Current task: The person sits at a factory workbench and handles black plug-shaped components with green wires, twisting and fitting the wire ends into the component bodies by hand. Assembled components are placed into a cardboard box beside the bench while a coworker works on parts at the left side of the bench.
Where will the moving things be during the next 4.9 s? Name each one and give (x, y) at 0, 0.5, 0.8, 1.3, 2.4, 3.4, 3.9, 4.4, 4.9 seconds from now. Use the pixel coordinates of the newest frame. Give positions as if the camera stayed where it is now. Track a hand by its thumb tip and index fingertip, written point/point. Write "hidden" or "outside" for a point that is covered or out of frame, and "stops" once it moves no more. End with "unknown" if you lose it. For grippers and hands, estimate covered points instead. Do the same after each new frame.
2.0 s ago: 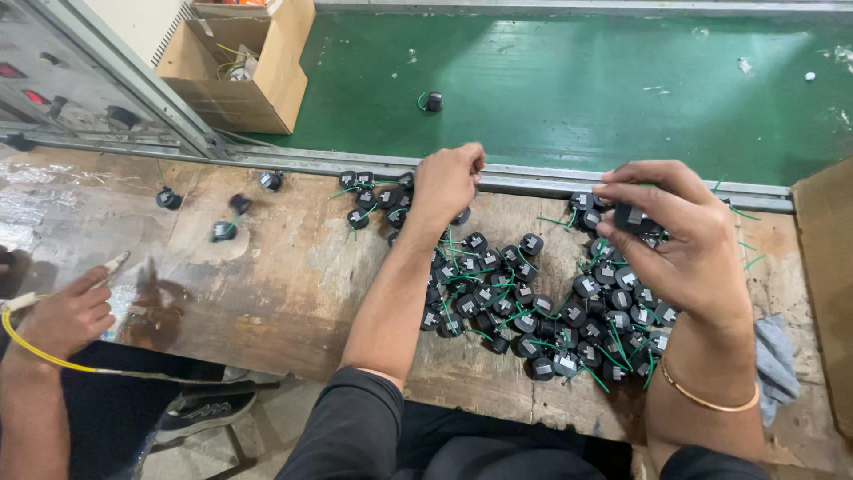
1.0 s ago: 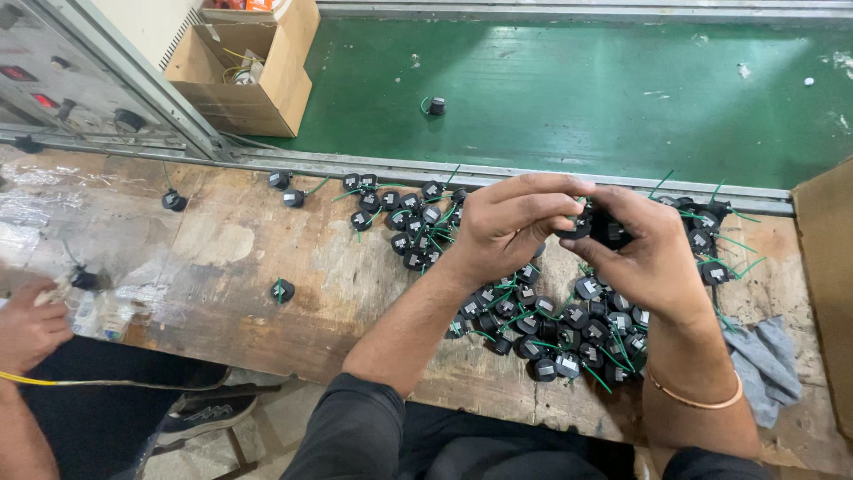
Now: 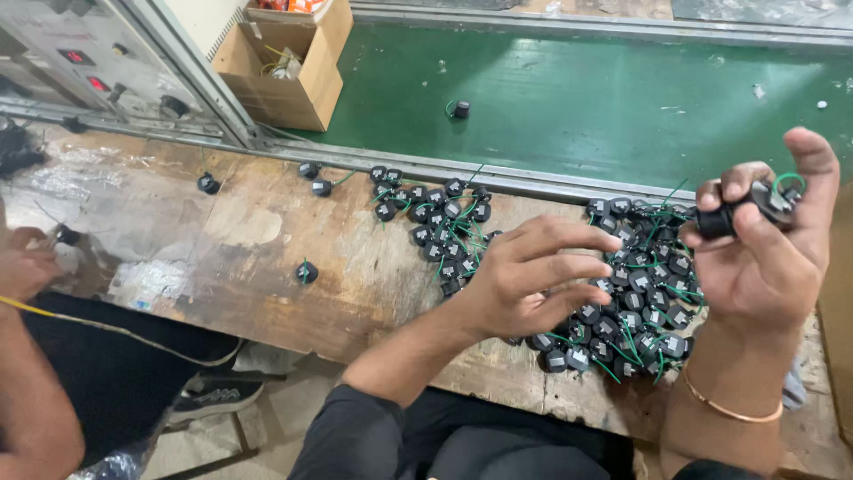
bunch of black plugs with green wires: (746, 209) (661, 233) (649, 247) (646, 254) (688, 246) (616, 265) (659, 254) (611, 274) (617, 265)
black plug with green wire: (307, 272) (338, 257) (353, 250) (390, 252) stops
left hand: (603, 293)/(597, 269) (352, 244)/(316, 224) (388, 226)/(344, 191) (325, 138)/(309, 128) (541, 236)/(542, 206) (608, 235)/(612, 223) (534, 263)/(557, 256) (582, 238)/(596, 233) (602, 259)/(589, 246)
right hand: (740, 213)/(787, 163) (640, 229)/(635, 215) (624, 245)/(620, 231) (623, 253)/(623, 240) (668, 230)/(668, 218) (590, 269)/(595, 255) (636, 243)/(635, 236) (587, 299)/(594, 245) (597, 276)/(610, 248)

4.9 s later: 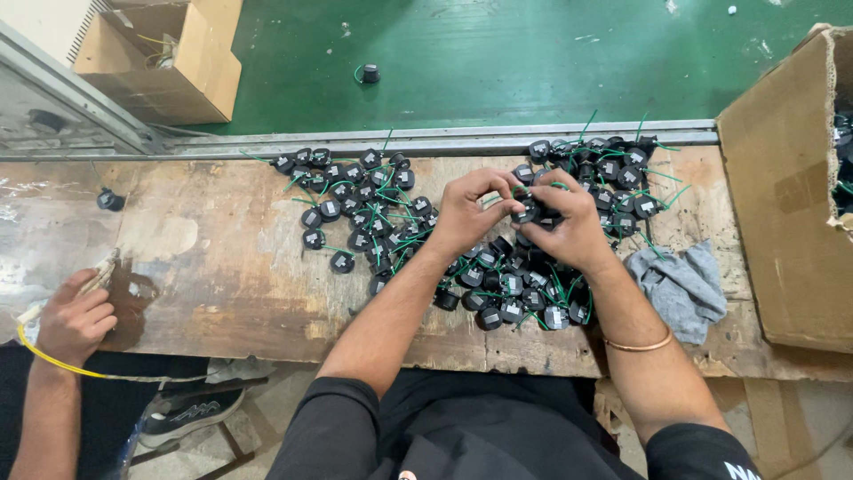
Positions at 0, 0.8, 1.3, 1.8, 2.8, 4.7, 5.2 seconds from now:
bunch of black plugs with green wires: (536, 212) (603, 192) (544, 222) (542, 216) (610, 169) (600, 179) hidden
left hand: (521, 208)/(506, 198) (528, 232)/(526, 194) (513, 198)/(516, 188) (517, 205)/(521, 196) (519, 208)/(540, 185) (518, 200)/(508, 175) (484, 215)/(467, 200)
right hand: (520, 226)/(526, 196) (566, 186)/(591, 181) (513, 234)/(519, 202) (515, 229)/(525, 194) (623, 163)/(628, 138) (601, 193)/(609, 166) unknown

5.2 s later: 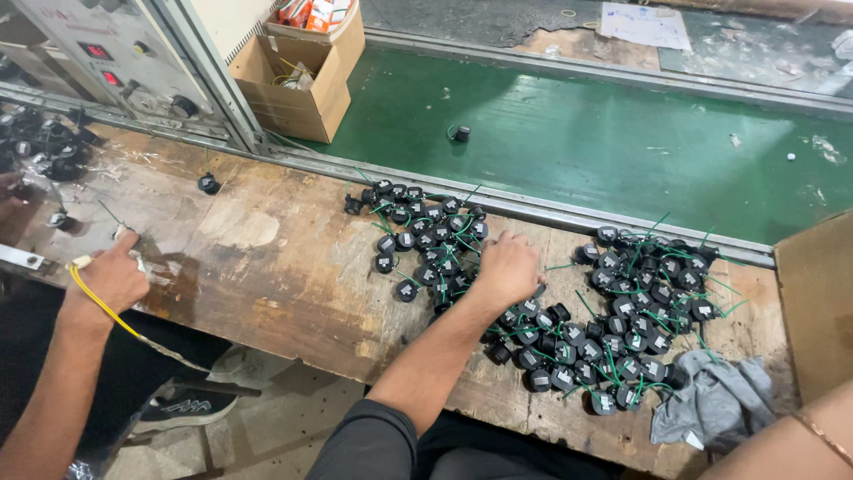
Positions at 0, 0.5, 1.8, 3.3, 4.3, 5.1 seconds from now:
bunch of black plugs with green wires: hidden hidden (604, 267) (602, 257) (583, 271) (584, 271)
left hand: (543, 280)/(529, 263) (522, 276)/(513, 265) (549, 262)/(547, 254) (546, 275)/(546, 247) (574, 261)/(575, 249) (580, 262)/(562, 254)

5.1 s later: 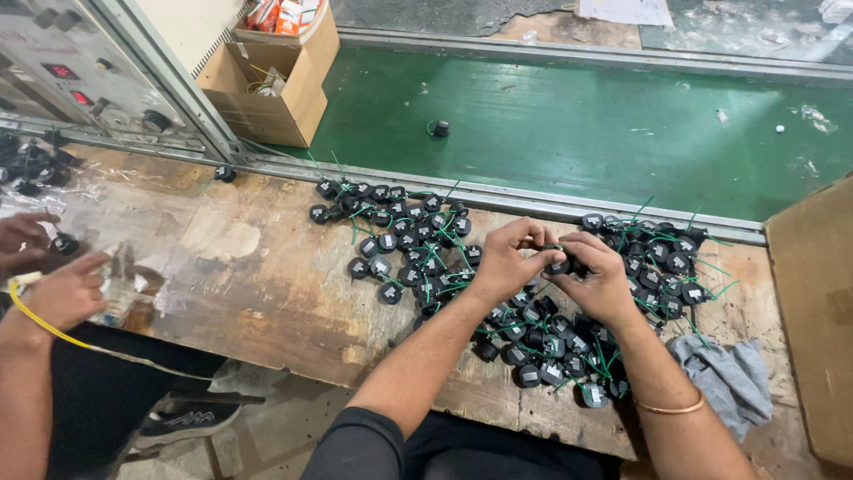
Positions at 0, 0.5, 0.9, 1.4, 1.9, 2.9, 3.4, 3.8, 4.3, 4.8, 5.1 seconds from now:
bunch of black plugs with green wires: (568, 263) (607, 240) (610, 245) (586, 259) (579, 263) (581, 261) (562, 273) (570, 269) (564, 273) (615, 261) (614, 262)
black plug with green wire: hidden (527, 281) (520, 279) (549, 253) hidden hidden hidden hidden hidden hidden hidden
left hand: (563, 253)/(544, 246) (540, 305)/(532, 276) (507, 279)/(512, 274) (536, 235)/(545, 229) (546, 249)/(559, 243) (551, 250)/(557, 244) (555, 250)/(557, 246) (556, 263)/(558, 251) (554, 263)/(548, 256) (527, 295)/(530, 273) (517, 303)/(524, 287)
right hand: (549, 273)/(560, 247) (586, 248)/(600, 221) (591, 245)/(591, 224) (562, 278)/(566, 240) (558, 279)/(562, 249) (553, 277)/(563, 246) (539, 302)/(543, 262) (553, 293)/(561, 259) (547, 294)/(557, 261) (579, 264)/(604, 257) (577, 264)/(599, 257)

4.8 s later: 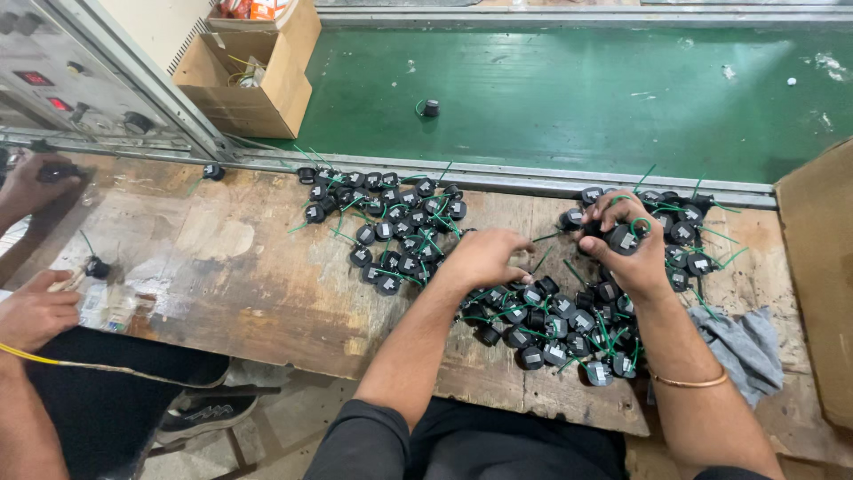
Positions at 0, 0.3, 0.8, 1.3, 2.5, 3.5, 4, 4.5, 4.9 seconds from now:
bunch of black plugs with green wires: (616, 237) (615, 238) (614, 238) (576, 253) (592, 235) (625, 209) (626, 212) (584, 234) (575, 240)
black plug with green wire: hidden hidden hidden hidden hidden (488, 218) (534, 211) (567, 253) hidden
left hand: (528, 276)/(529, 253) (518, 285)/(524, 268) (523, 272)/(522, 258) (556, 236)/(555, 221) (505, 229)/(492, 210) (477, 216)/(481, 203) (524, 215)/(528, 204) (555, 231)/(544, 215) (544, 224)/(530, 213)
right hand: (578, 242)/(604, 233) (576, 242)/(599, 234) (574, 241)/(598, 232) (548, 266)/(552, 231) (564, 244)/(581, 218) (634, 216)/(637, 190) (632, 217)/(627, 191) (579, 244)/(566, 215) (574, 255)/(563, 225)

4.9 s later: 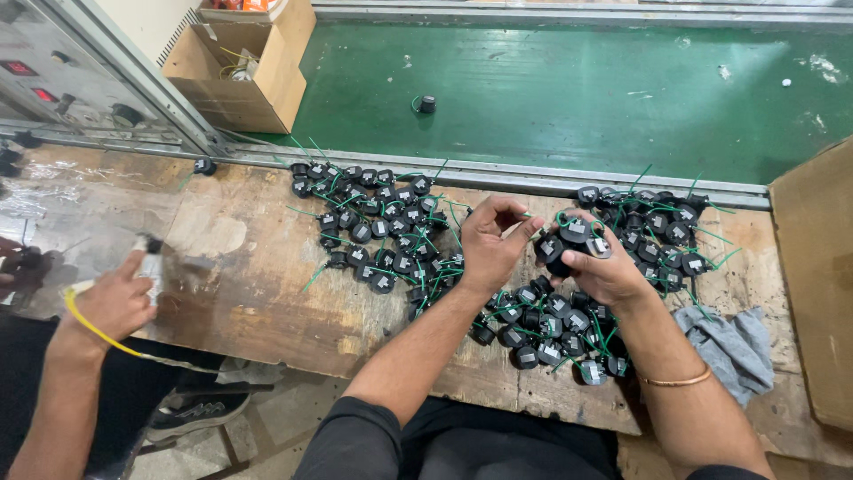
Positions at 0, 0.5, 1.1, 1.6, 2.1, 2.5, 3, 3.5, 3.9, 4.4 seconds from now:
bunch of black plugs with green wires: (570, 240) (587, 226) (583, 233) (608, 224) hidden hidden hidden hidden hidden hidden
black plug with green wire: hidden hidden hidden hidden hidden (540, 283) (537, 279) (524, 245) (521, 230) (526, 221)
left hand: (540, 223)/(526, 212) (540, 227)/(545, 215) (552, 236)/(552, 221) (561, 240)/(559, 214) (549, 277)/(567, 255) (521, 280)/(555, 281) (520, 288)/(550, 280) (528, 239)/(529, 240) (518, 223)/(527, 218) (524, 222)/(530, 216)
right hand: (569, 255)/(559, 224) (580, 240)/(585, 203) (570, 255)/(575, 214) (595, 245)/(611, 197) (841, 175)/outside (837, 197)/(845, 177) (759, 175)/(757, 163) (606, 212)/(616, 177) (603, 222)/(587, 211) (672, 182)/(677, 167)

